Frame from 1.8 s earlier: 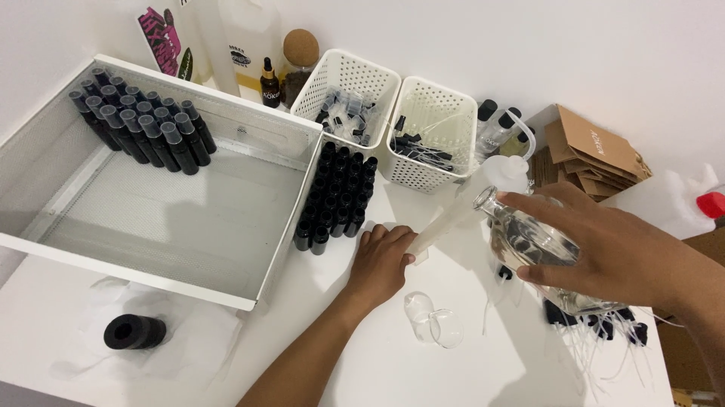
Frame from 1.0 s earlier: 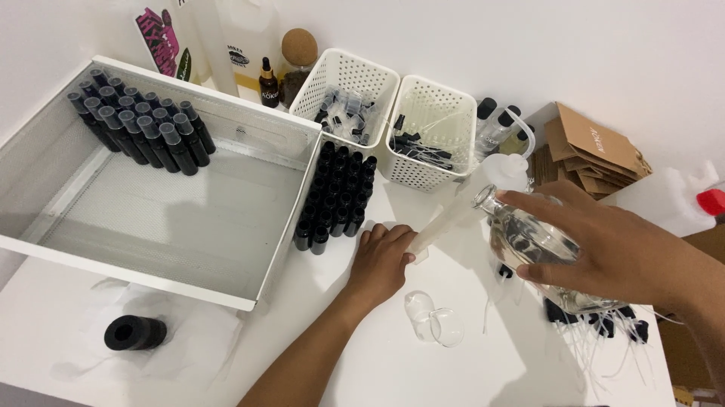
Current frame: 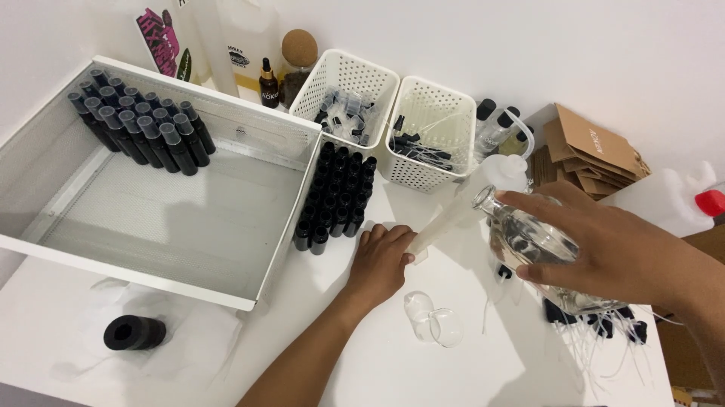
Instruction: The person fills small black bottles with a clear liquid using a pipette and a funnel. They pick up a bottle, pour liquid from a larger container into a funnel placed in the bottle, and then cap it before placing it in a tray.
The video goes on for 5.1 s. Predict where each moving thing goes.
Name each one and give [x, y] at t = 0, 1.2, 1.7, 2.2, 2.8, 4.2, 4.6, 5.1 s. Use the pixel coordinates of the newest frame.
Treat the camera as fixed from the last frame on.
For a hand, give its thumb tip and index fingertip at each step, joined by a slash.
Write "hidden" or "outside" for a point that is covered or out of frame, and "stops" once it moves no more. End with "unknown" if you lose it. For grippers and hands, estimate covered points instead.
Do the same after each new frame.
faceted clear glass bottle: [539, 251] [538, 252] [538, 252] [513, 247] [485, 255] stops
plastic squeeze bottle with curved spout: [498, 177] [498, 177] [498, 177] [498, 177] [498, 177] [674, 267] [572, 300] [571, 298]
right hand: [523, 272]/[498, 194] [524, 274]/[497, 193] [524, 271]/[498, 193] [507, 277]/[502, 198] [476, 280]/[513, 227] [690, 297]/[672, 226] [540, 315]/[588, 257] [544, 307]/[583, 253]

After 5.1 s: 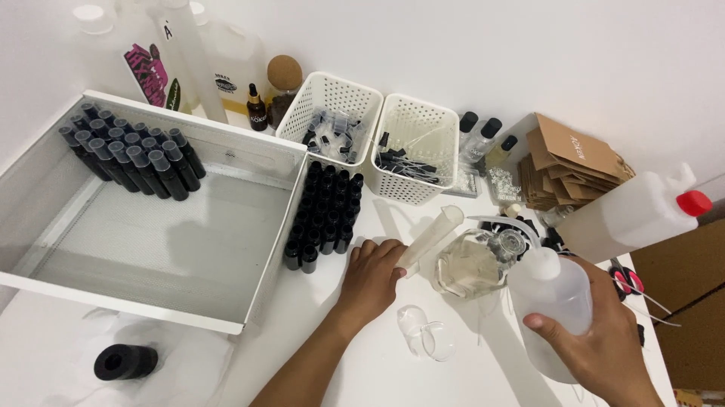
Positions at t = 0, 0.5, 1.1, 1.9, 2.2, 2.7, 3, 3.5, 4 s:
plastic squeeze bottle with curved spout: [551, 308] [550, 304] [549, 302] [547, 301] [547, 301] [562, 299] [617, 234] [510, 192] [592, 205]
right hand: [532, 316]/[568, 260] [532, 312]/[570, 259] [532, 311]/[567, 256] [530, 311]/[564, 256] [530, 310]/[565, 255] [553, 320]/[602, 260] [628, 253]/[665, 215] [502, 202]/[530, 176] [599, 225]/[627, 184]

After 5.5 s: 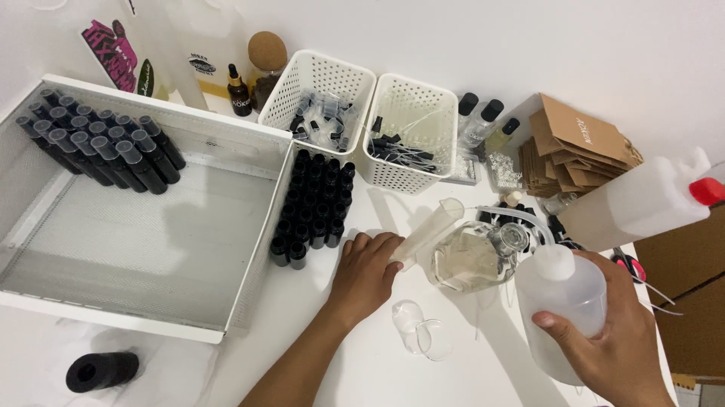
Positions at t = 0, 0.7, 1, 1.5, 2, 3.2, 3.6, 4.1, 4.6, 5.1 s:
plastic squeeze bottle with curved spout: [561, 308] [559, 309] [589, 305] [550, 205] [494, 193] [491, 200] stops
translucent graduated cylinder: [428, 231] [428, 231] [428, 230] [425, 233] [426, 232] [431, 235] [431, 235] [432, 240] [547, 326] [526, 326]
small clear glass beaker: [420, 331] [420, 331] [420, 331] [420, 331] [420, 331] [437, 299] [384, 270] [383, 274] [397, 274] [436, 319]
left hand: [396, 265]/[402, 243] [396, 264]/[401, 243] [396, 263]/[401, 243] [396, 264]/[402, 243] [396, 263]/[402, 239] [440, 333]/[428, 275] [396, 286]/[386, 249] [400, 296]/[383, 253] [410, 296]/[400, 257] [442, 341]/[441, 297]
right hand: [541, 314]/[578, 257] [539, 316]/[579, 256] [589, 328]/[642, 268] [562, 210]/[589, 181] [498, 205]/[516, 174] [427, 312]/[451, 272] [459, 267]/[478, 227] [430, 240]/[435, 220] [576, 323]/[551, 295] [533, 337]/[515, 326]

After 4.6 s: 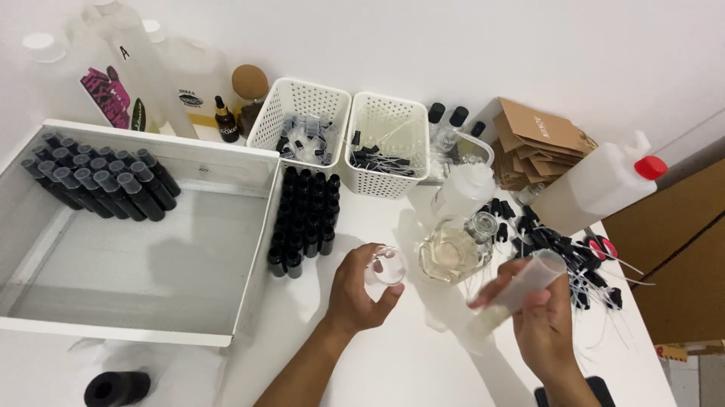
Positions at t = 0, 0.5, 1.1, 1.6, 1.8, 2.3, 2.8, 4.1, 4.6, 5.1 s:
translucent graduated cylinder: [515, 294] [504, 302] [487, 306] [487, 299] [485, 299] [485, 297] [484, 297] [486, 291] stops
small clear glass beaker: [384, 268] [425, 307] [425, 312] [419, 308] stops
left hand: [397, 285]/[386, 252] [432, 326]/[426, 286] [433, 328]/[426, 289] [428, 324]/[420, 283] stops
right hand: [538, 288]/[518, 268] [511, 311]/[496, 306] [492, 320]/[489, 295] [486, 315]/[486, 292] [483, 314]/[484, 291] [481, 312]/[484, 294] [480, 313]/[483, 291] [484, 307]/[491, 289] stops

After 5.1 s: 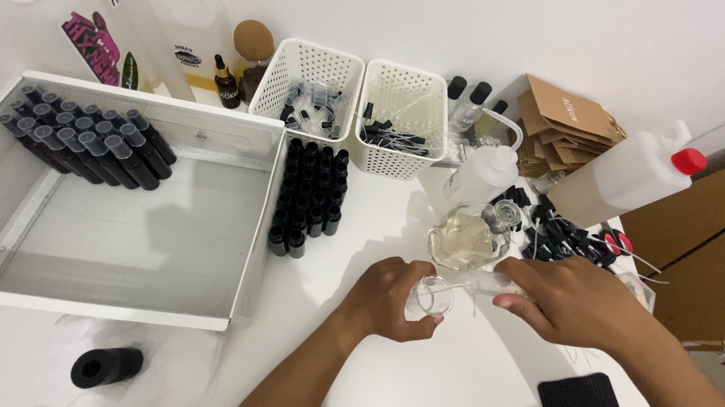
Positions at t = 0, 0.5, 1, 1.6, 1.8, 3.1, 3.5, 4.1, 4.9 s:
translucent graduated cylinder: [502, 284] [502, 283] [497, 289] [479, 292] [476, 293] [430, 193] [417, 183] stops
small clear glass beaker: [429, 297] [429, 297] [430, 298] [429, 298] [429, 299] [413, 287] [415, 288] [417, 286] [444, 303]
left hand: [437, 315]/[431, 273] [436, 314]/[431, 274] [436, 316]/[430, 275] [437, 315]/[433, 275] [433, 311]/[432, 275] [420, 300]/[414, 261] [423, 303]/[417, 261] [429, 302]/[417, 264] [419, 260]/[407, 252]
right hand: [502, 301]/[506, 281] [499, 302]/[509, 283] [486, 305]/[501, 285] [467, 310]/[488, 288] [466, 313]/[492, 294] [434, 186]/[451, 155] [423, 178]/[434, 149] [583, 226]/[592, 218] [430, 321]/[455, 281]

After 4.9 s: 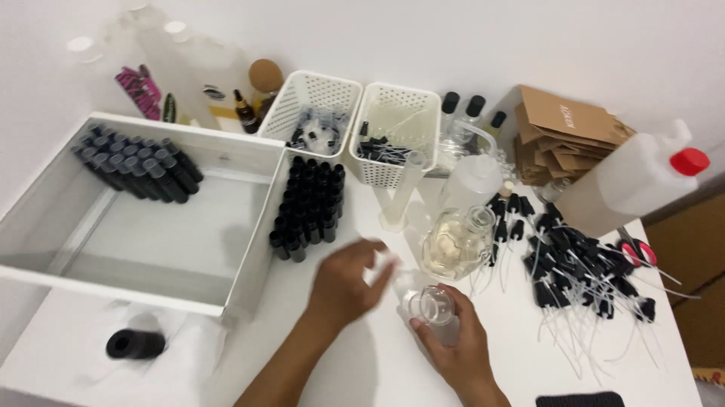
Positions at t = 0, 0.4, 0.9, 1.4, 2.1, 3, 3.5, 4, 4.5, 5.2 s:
small clear glass beaker: [431, 308] [436, 310] [432, 313] [425, 313] [428, 317] [434, 320] [432, 316] [446, 315] [448, 293] [422, 280]
small black bottle: [279, 245] [278, 242] [315, 291] [333, 295] [331, 290] [360, 286] [371, 272] [373, 278] [377, 279] [381, 286]
left hand: [394, 262]/[384, 255] [299, 251]/[290, 247] [320, 300]/[309, 295] [340, 304]/[335, 289] [337, 301]/[330, 279] [362, 301]/[367, 280] [374, 285]/[380, 266] [374, 285]/[377, 267] [375, 290]/[371, 267] [371, 292]/[374, 270]
right hand: [416, 324]/[443, 287] [420, 326]/[450, 288] [417, 329]/[441, 292] [414, 331]/[434, 293] [414, 333]/[435, 293] [420, 334]/[434, 296] [421, 333]/[432, 295] [432, 330]/[452, 293] [436, 319]/[467, 278] [426, 304]/[426, 259]

